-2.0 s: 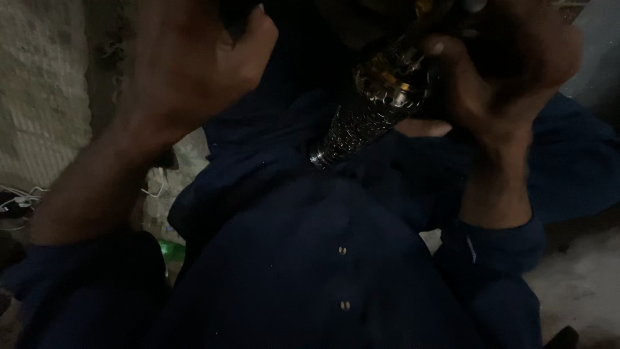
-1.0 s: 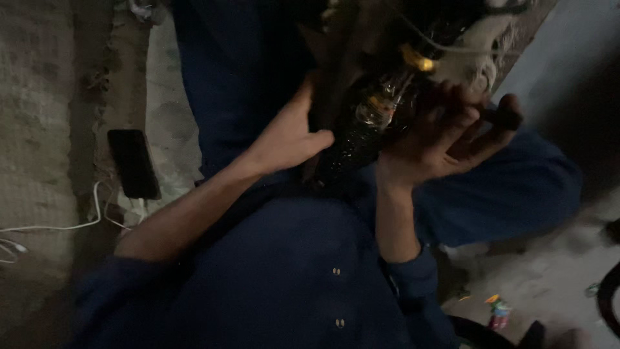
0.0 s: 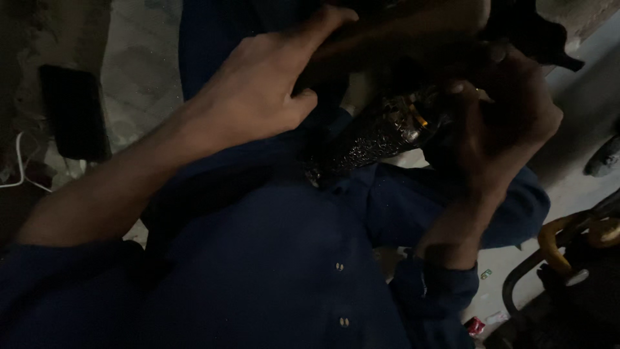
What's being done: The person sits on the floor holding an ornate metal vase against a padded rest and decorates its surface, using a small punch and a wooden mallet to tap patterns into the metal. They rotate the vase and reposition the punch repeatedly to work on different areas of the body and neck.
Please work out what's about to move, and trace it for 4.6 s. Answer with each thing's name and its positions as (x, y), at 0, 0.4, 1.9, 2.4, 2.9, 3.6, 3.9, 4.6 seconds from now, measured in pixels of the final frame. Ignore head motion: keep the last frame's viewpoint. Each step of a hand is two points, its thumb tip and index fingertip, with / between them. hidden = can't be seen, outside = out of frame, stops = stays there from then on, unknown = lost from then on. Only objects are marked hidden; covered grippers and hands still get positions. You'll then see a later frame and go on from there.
ornate engraved metal vase: (392, 126) (392, 126) (392, 126) (392, 126) (392, 126) (392, 126) (392, 126) (418, 125)
flat wooden mallet stick: (387, 41) (381, 44) hidden hidden (447, 23) (365, 19) (300, 78) (394, 58)
right hand: (461, 75)/(488, 50) (452, 72)/(479, 52) (456, 82)/(480, 66) (463, 86)/(486, 63) (471, 79)/(500, 53) (531, 94)/(557, 75) (577, 160)/(576, 154) (383, 163)/(404, 127)

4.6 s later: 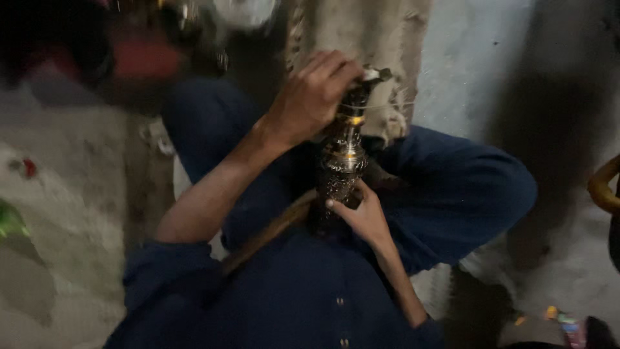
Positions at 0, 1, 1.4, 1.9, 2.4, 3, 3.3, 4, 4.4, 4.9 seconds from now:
ornate engraved metal vase: (342, 165) (352, 124) (348, 117) (346, 97) (342, 50) stops
flat wooden mallet stick: (271, 231) (271, 231) (271, 231) (271, 231) (271, 231) (311, 162) (256, 165) outside outside outside
small metal punch with red tip: hidden hidden hidden (461, 14) outside outside outside outside outside outside
left hand: (357, 81)/(365, 59) (355, 55)/(346, 38) outside outside outside (273, 164)/(267, 161) (172, 158)/(199, 147) (263, 30)/outside outside outside
right hand: (323, 198)/(334, 170) (352, 153)/(349, 141) (383, 154)/(360, 147) (460, 26)/(463, 18) outside outside outside outside outside outside

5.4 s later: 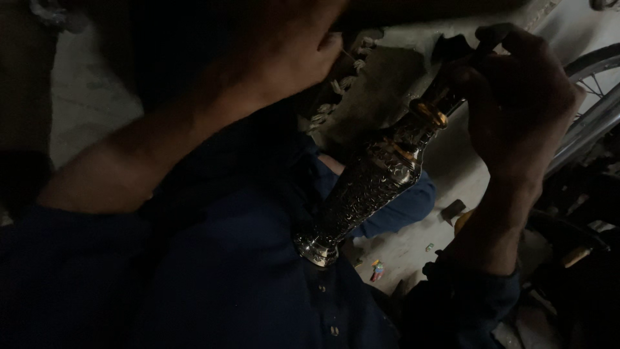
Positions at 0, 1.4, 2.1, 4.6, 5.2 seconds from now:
flat wooden mallet stick: (412, 10) (356, 33) (340, 46) hidden (370, 44)
small metal punch with red tip: (477, 52) (470, 53) (501, 80) (494, 80) (472, 71)
left hand: (334, 28)/outside (334, 76)/outside (321, 73)/(335, 7) (365, 7)/(337, 32) (337, 45)/(357, 13)
right hand: (466, 69)/(490, 40) (469, 72)/(482, 45) (484, 85)/(508, 61) (481, 85)/(511, 71) (475, 92)/(501, 66)

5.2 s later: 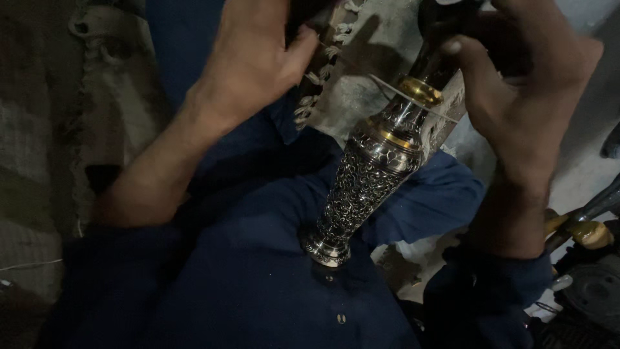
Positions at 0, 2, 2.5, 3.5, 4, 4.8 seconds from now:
flat wooden mallet stick: (305, 15) hidden hidden outside outside outside
small metal punch with red tip: (455, 21) (497, 47) (496, 46) (495, 28) (511, 53) (510, 51)
left hand: (301, 30)/outside outside outside/(294, 11) outside (302, 10)/outside outside
right hand: (473, 49)/(486, 4) (479, 60)/(542, 21) (484, 60)/(528, 26) (478, 43)/(518, 11) (483, 55)/(551, 28) (473, 58)/(566, 43)

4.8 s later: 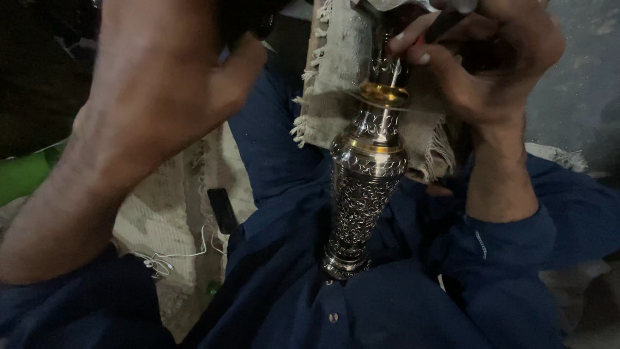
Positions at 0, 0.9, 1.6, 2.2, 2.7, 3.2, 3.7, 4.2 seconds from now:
flat wooden mallet stick: (250, 15) outside outside outside outside (286, 133) (290, 142) (245, 169)
small metal punch with red tip: (438, 27) (415, 38) (418, 30) (413, 10) (430, 38) (442, 56) (429, 40) hidden
left hand: (227, 39)/(234, 2) (226, 9)/outside outside (218, 15)/outside (208, 20)/outside (292, 175)/(298, 125) (299, 181)/(295, 140) (273, 55)/(259, 23)
right hand: (422, 45)/outside (417, 39)/outside (422, 36)/outside (421, 19)/outside (394, 44)/(400, 15) (425, 63)/(447, 64) (419, 50)/(441, 60) (552, 154)/(539, 191)

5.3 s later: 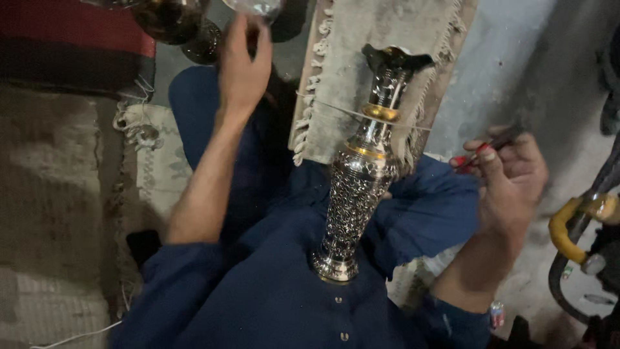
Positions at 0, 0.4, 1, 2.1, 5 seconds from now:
flat wooden mallet stick: hidden hidden (248, 114) (288, 60) (265, 76)
small metal punch with red tip: (489, 147) (439, 68) (401, 55) (397, 47) (423, 48)
left hand: (278, 28)/(276, 15) (299, 111)/(297, 106) (212, 162)/(203, 153) (294, 70)/(288, 53) (265, 88)/(261, 70)
right hand: (485, 147)/(491, 140) (421, 75)/(433, 51) (398, 65)/(399, 41) (398, 69)/(402, 33) (425, 64)/(420, 36)

